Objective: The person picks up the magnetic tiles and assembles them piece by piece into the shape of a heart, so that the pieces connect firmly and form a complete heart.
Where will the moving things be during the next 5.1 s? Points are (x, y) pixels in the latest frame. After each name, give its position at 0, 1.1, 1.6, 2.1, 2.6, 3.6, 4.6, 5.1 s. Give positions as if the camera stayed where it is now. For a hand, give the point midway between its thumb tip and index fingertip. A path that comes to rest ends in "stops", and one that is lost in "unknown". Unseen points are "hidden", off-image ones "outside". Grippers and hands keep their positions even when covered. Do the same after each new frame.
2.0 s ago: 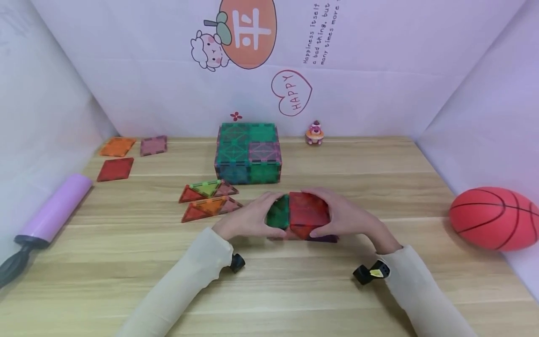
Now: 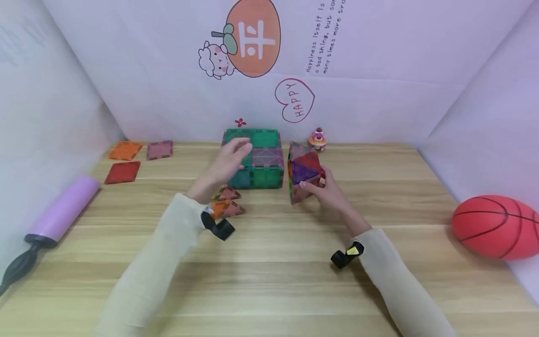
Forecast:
red, purple and pink tile assembly: (305, 170) (293, 155) stops
red, orange and pink triangle tile strip: (218, 209) (218, 209) (218, 209) (217, 208) (246, 213) (282, 224) stops
red square magnetic tile: (123, 172) (123, 172) (123, 172) (123, 172) (123, 172) (123, 172) (125, 170) (135, 175)
left hand: (257, 144) (226, 164) (211, 194) (218, 212) (248, 216) (234, 207) (141, 174) (144, 176)
right hand: (316, 173) (305, 159) (308, 166) (309, 170) (293, 200) (298, 229) stops

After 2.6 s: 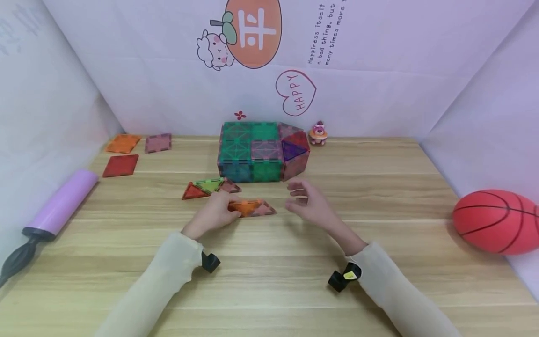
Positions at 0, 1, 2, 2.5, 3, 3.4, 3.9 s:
red, orange and pink triangle tile strip: (246, 208) (281, 220) stops
red square magnetic tile: (120, 166) (120, 166) (123, 163) (133, 168) (134, 177) (134, 190) (155, 212)
left hand: (247, 210) (234, 201) (139, 167) (143, 169) (143, 176) (142, 183) (170, 203)
right hand: (293, 194) (297, 224) stops

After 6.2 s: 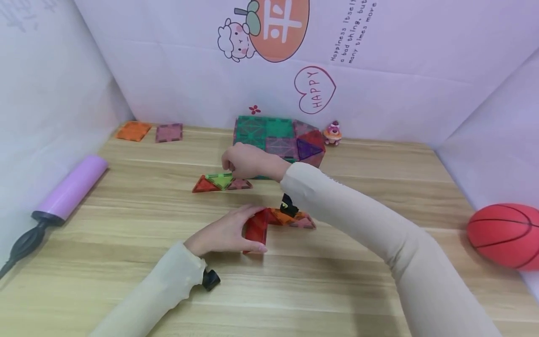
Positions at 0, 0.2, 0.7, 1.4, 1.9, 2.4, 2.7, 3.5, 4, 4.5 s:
red, green and pink triangle tile strip: (221, 181) (220, 181) (236, 168) (313, 236) (282, 254) (284, 252) (285, 243) (288, 241) stops
red square magnetic tile: (256, 229) (257, 230) (256, 229) (257, 230) (257, 230) (258, 230) (260, 222) stops
right hand: (240, 171) (240, 169) (256, 165) (331, 238) (300, 256) (300, 252) (302, 244) (308, 246) (320, 252) (322, 249)

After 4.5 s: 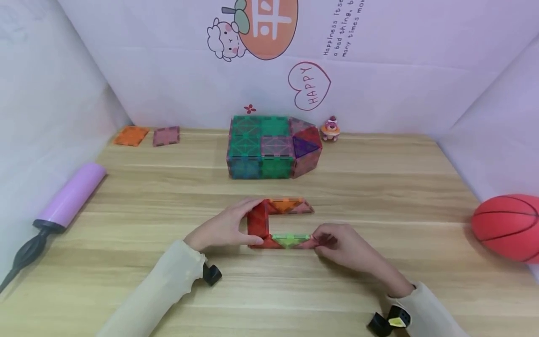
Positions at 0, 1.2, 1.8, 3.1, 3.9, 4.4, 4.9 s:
red, orange and pink triangle tile strip: (285, 205) (285, 205) (285, 205) (285, 205) (285, 205) (297, 200) hidden
red, green and pink triangle tile strip: (289, 241) (288, 241) (288, 240) (288, 240) (290, 242) (300, 236) (304, 233)
red square magnetic tile: (258, 221) (258, 224) (258, 224) (258, 224) (264, 229) (268, 233) (275, 240)
pink square magnetic tile: (166, 136) (171, 136) (188, 172) (249, 200) (297, 218) stops
left hand: (270, 218) (187, 150) (208, 189) (257, 201) (302, 218) (289, 221) (286, 223)
right hand: (320, 248) (318, 248) (318, 249) (317, 247) (317, 248) (327, 229) (319, 228)

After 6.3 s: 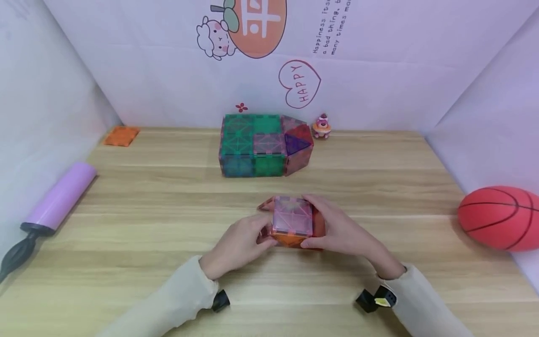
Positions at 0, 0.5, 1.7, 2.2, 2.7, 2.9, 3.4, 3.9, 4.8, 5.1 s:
red, orange and pink triangle tile strip: (290, 241) (304, 229) (302, 213) (306, 235) (302, 235) (300, 240) (299, 241) (300, 246) (313, 221) (308, 227)
red square magnetic tile: (318, 223) (320, 221) (320, 222) (320, 222) (318, 222) (318, 221) (319, 221) (319, 224) (303, 249) (297, 259)
pink square magnetic tile: (292, 216) (293, 215) (294, 215) (294, 215) (292, 214) (292, 214) (293, 214) (294, 216) (320, 207) (315, 219)
orange square magnetic tile: (122, 136) (122, 136) (159, 152) (193, 179) (203, 189) (218, 198) (265, 216) (266, 220) (285, 195) (289, 196)
left hand: (281, 237) (212, 186) (172, 167) (202, 185) (207, 191) (227, 196) (275, 213) (280, 220) (296, 223) (294, 214)
right hand: (306, 218) (307, 218) (306, 218) (306, 218) (305, 218) (305, 217) (307, 216) (301, 219) (320, 221) (322, 246)

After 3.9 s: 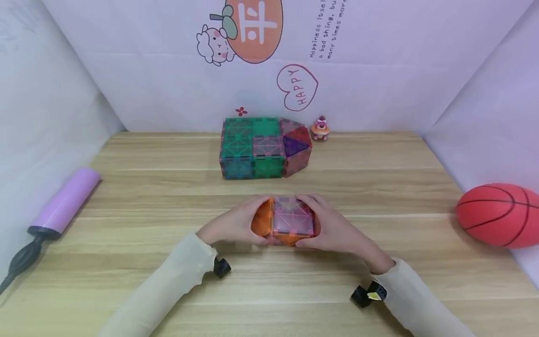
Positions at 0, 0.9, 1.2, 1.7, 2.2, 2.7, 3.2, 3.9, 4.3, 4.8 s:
red, purple and pink tile assembly: (296, 145) (296, 145) (296, 145) (296, 145) (296, 145) (296, 145) (296, 145) (292, 139) (292, 140) (261, 135)
green and pink magnetic tile box: (253, 147) (253, 147) (253, 147) (253, 147) (253, 147) (253, 147) (253, 147) (256, 161) (259, 165) (262, 175)
red, orange and pink triangle tile strip: (290, 240) (303, 213) (297, 218) (290, 220) (275, 213) (257, 177) (255, 169) (293, 188) (296, 192) (312, 167)
red square magnetic tile: (317, 224) (301, 249) (295, 258) (274, 252) (250, 237) (233, 188) (234, 185) (275, 215) (273, 215) (309, 199)
pink square magnetic tile: (293, 216) (317, 207) (313, 219) (297, 225) (283, 231) (259, 198) (254, 189) (301, 203) (304, 207) hidden
orange square magnetic tile: (263, 219) (281, 194) (285, 196) (292, 199) (298, 202) (282, 181) (275, 177) hidden hidden hidden
left hand: (279, 221) (295, 223) (292, 214) (286, 212) (262, 212) (243, 177) (238, 156) (266, 191) (231, 157) (239, 192)
right hand: (300, 220) (318, 221) (320, 245) (308, 208) (292, 204) (280, 177) (276, 170) (304, 184) (304, 202) (320, 162)

